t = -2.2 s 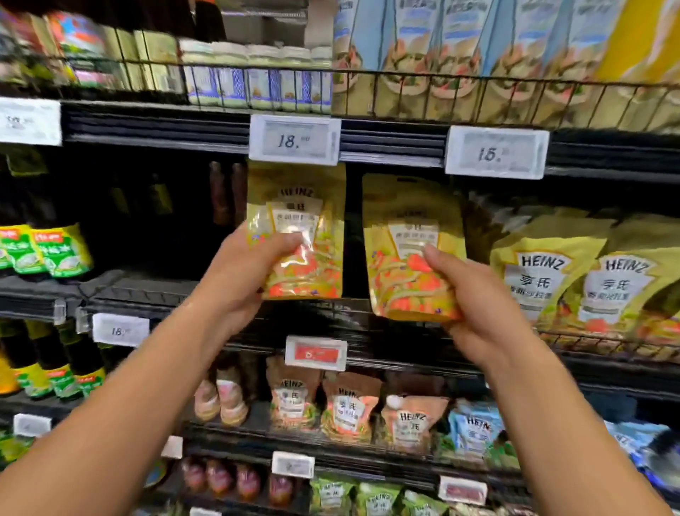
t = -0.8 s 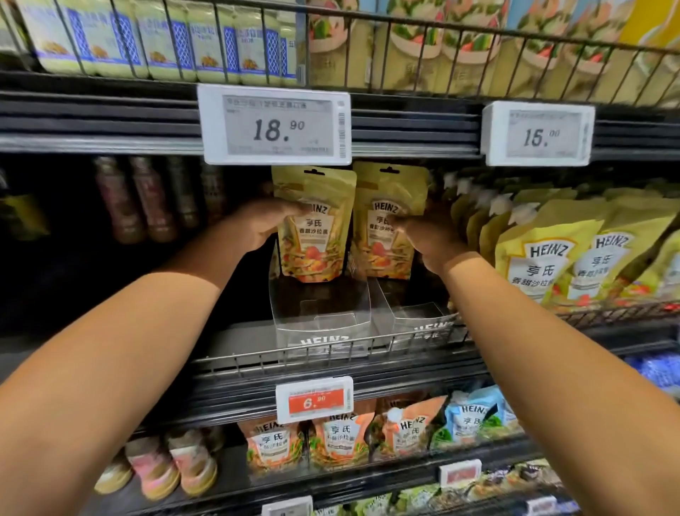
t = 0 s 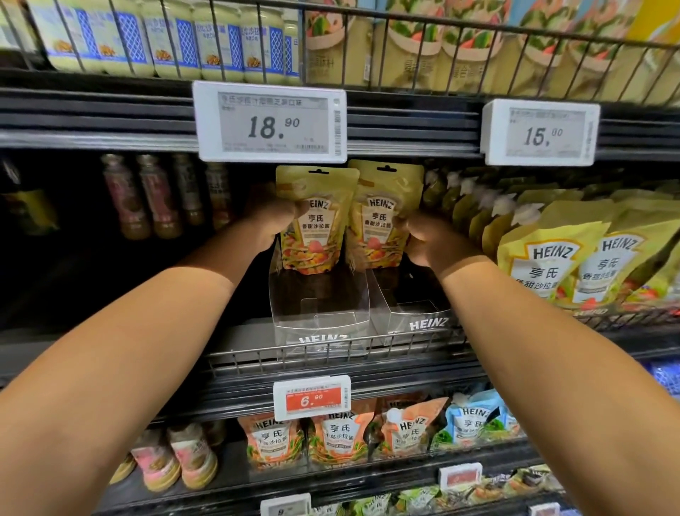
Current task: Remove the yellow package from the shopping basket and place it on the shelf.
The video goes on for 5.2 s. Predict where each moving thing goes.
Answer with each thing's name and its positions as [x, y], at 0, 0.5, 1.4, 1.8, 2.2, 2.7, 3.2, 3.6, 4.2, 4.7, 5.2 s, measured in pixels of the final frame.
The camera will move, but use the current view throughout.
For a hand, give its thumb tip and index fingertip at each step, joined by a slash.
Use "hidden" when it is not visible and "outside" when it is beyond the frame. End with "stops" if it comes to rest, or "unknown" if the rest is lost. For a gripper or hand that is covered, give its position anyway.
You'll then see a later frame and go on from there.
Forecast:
yellow Heinz salad dressing pouch: [314, 218] [314, 216] [305, 220] [304, 220] [303, 226] stops
yellow Heinz salad dressing pouch: [381, 214] [380, 213] [372, 210] [370, 209] [366, 221] stops
left hand: [310, 204]/[298, 195] [310, 211]/[283, 196] [298, 216]/[303, 238] [287, 239]/[292, 243] [289, 246]/[289, 231] [573, 384]/[600, 379] outside outside outside outside outside
right hand: [387, 226]/[383, 221] [395, 212]/[396, 216] [355, 290]/[354, 286] [347, 278]/[350, 265] [358, 270]/[360, 281] [605, 413]/[623, 415] outside outside outside outside outside

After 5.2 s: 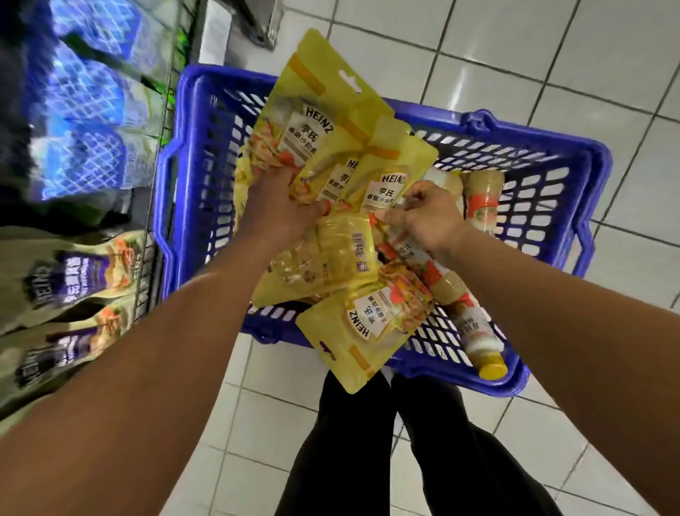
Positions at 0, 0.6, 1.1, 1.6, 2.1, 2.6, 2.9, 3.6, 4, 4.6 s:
yellow Heinz salad dressing pouch: [336, 179] [318, 75] hidden hidden hidden hidden hidden hidden hidden hidden
yellow Heinz salad dressing pouch: [387, 181] [381, 146] hidden hidden hidden hidden hidden hidden hidden hidden
left hand: [330, 201]/[313, 178] [318, 162]/[304, 136] [338, 162]/[313, 107] unknown
right hand: [380, 217]/[404, 204] [387, 182]/[404, 159] [655, 147]/[599, 119] unknown

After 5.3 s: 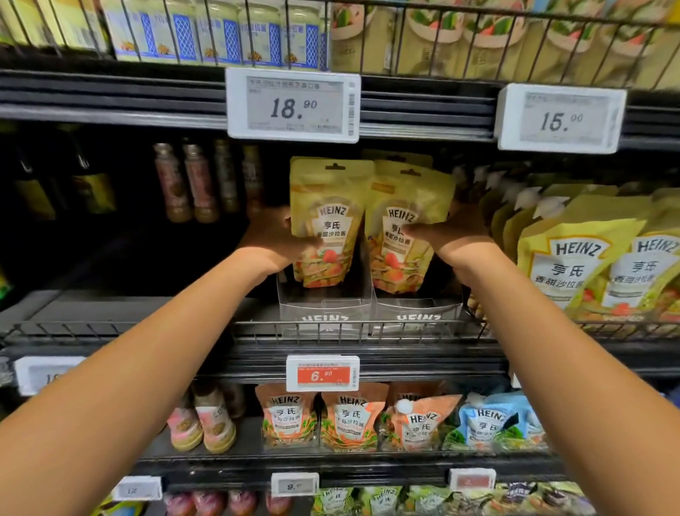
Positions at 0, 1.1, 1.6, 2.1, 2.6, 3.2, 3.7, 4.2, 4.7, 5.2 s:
left hand: [326, 242]/[318, 219] [307, 221]/[271, 173] [331, 262]/[319, 228] [373, 366]/[377, 330] outside outside outside outside outside outside
right hand: [399, 225]/[415, 204] [417, 242]/[426, 231] [389, 264]/[393, 254] [426, 377]/[438, 359] outside outside outside outside outside outside

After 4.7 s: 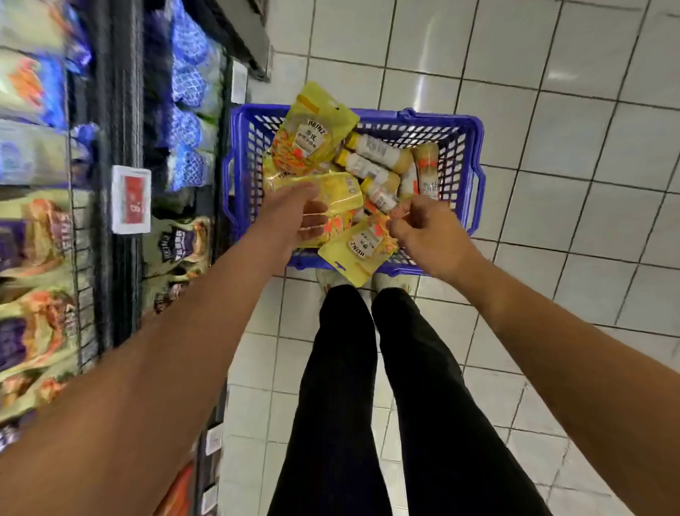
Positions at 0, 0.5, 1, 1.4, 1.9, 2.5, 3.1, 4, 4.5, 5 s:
yellow Heinz salad dressing pouch: [361, 247] [361, 247] [360, 240] [328, 226] [339, 213] [353, 186] [385, 160] hidden hidden hidden
yellow Heinz salad dressing pouch: [324, 194] [315, 196] [310, 186] [368, 159] [382, 188] [400, 195] [486, 165] hidden hidden hidden
left hand: [315, 190]/[318, 190] [345, 233]/[336, 234] [353, 238]/[350, 229] [324, 226]/[335, 216] [336, 178]/[351, 175] [369, 209]/[359, 197] [405, 194]/[389, 161] unknown
right hand: [392, 222]/[394, 226] [351, 212]/[350, 187] [339, 185]/[335, 174] [381, 168]/[368, 174] [403, 197]/[375, 202] [394, 203]/[388, 201] [486, 198]/[463, 179] unknown

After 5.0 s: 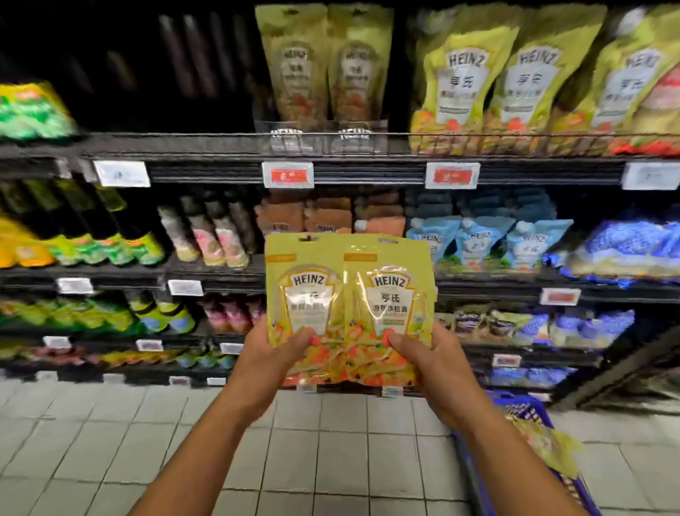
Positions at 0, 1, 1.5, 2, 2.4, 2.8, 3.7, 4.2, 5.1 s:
yellow Heinz salad dressing pouch: [306, 306] [239, 72] [283, 44] [298, 71] [287, 74] [289, 74] [273, 46] [273, 46] hidden
yellow Heinz salad dressing pouch: [389, 309] [338, 68] [357, 44] [352, 64] [359, 80] [357, 74] [341, 55] [341, 55] hidden
left hand: [311, 333]/[309, 313] [235, 72]/[242, 71] [279, 55]/[277, 46] [296, 81]/[286, 57] [286, 70]/[274, 48] [285, 72]/[275, 57] [288, 56]/[286, 39] [375, 106]/[376, 97] outside
right hand: [387, 339]/[385, 318] [341, 82]/[343, 67] [367, 63]/[376, 69] [347, 82]/[364, 69] [361, 79]/[386, 78] [366, 73]/[377, 78] [360, 90]/[361, 76] [413, 139]/[412, 130] outside

